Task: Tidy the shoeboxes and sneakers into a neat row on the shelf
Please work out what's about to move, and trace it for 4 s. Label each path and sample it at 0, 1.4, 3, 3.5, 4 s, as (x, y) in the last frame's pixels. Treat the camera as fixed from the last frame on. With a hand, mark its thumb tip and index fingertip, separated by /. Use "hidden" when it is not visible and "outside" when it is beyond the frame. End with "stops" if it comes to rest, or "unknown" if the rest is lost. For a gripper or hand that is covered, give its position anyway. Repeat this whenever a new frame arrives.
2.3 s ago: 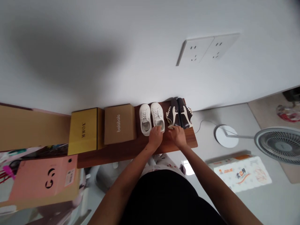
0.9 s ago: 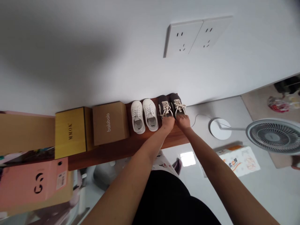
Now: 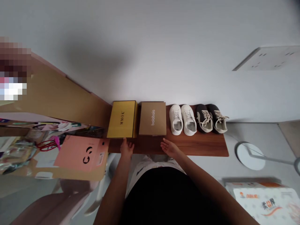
left hand: (126, 139)/(128, 139) (126, 148)/(129, 141) (193, 128)/(193, 125) (206, 122)/(207, 121) (203, 135)/(203, 132)
right hand: (163, 140)/(163, 142) (149, 140)/(147, 136) (210, 132)/(210, 128) (234, 125)/(230, 130) unknown

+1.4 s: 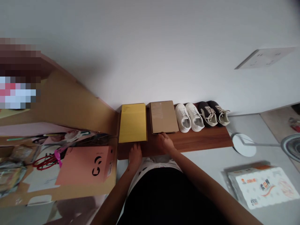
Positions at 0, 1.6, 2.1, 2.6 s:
left hand: (138, 151)/(139, 144) (201, 123)/(200, 120) (211, 116)/(212, 116) (211, 128)/(209, 125)
right hand: (161, 140)/(157, 136) (216, 125)/(215, 122) (234, 116)/(231, 121) unknown

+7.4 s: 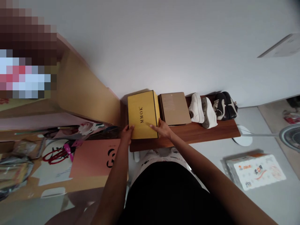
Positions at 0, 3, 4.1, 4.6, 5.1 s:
brown balabala shoebox: (174, 109) (173, 109) (182, 111) (175, 110) (173, 109)
left hand: (134, 125)/(133, 124) (174, 118)/(166, 114) (172, 120)/(171, 122) (169, 118)/(164, 117) (167, 117)/(161, 116)

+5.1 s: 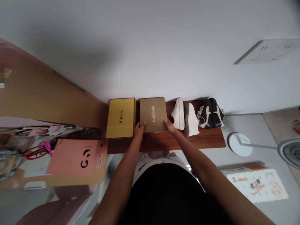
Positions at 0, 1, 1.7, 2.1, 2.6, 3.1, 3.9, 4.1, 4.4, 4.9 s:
white sneaker: (191, 119) (191, 119) (191, 116) (189, 112) stops
right hand: (164, 120)/(164, 117) (190, 135)/(192, 132) (189, 132)/(192, 130) (187, 128)/(187, 127) (186, 127)/(186, 126) (215, 124)/(218, 121) (210, 125)/(211, 123) (211, 124)/(211, 123) (208, 128)/(208, 125) (163, 126)/(163, 128)

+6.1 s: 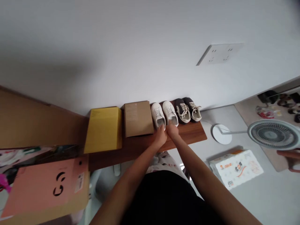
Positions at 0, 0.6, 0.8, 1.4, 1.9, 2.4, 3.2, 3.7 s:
left hand: (166, 133)/(165, 129) (164, 128)/(159, 123) (181, 126)/(180, 120) (186, 120)/(183, 119) (156, 143)/(155, 139) (94, 145)/(93, 140) (91, 134)/(101, 135) (87, 140)/(90, 136)
right hand: (168, 127)/(168, 123) (181, 125)/(180, 124) (191, 121)/(190, 118) (200, 112)/(199, 117) (193, 125)/(191, 125) (125, 147)/(125, 141) (116, 133)/(125, 131) (110, 137)/(119, 134)

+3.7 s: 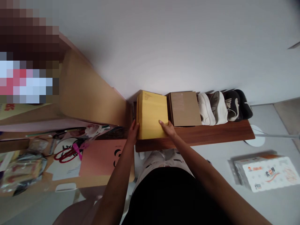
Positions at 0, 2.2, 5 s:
left hand: (138, 123)/(137, 120) (141, 126)/(141, 125) (180, 121)/(170, 114)
right hand: (159, 123)/(162, 121) (159, 127)/(160, 122) (190, 119)/(185, 114)

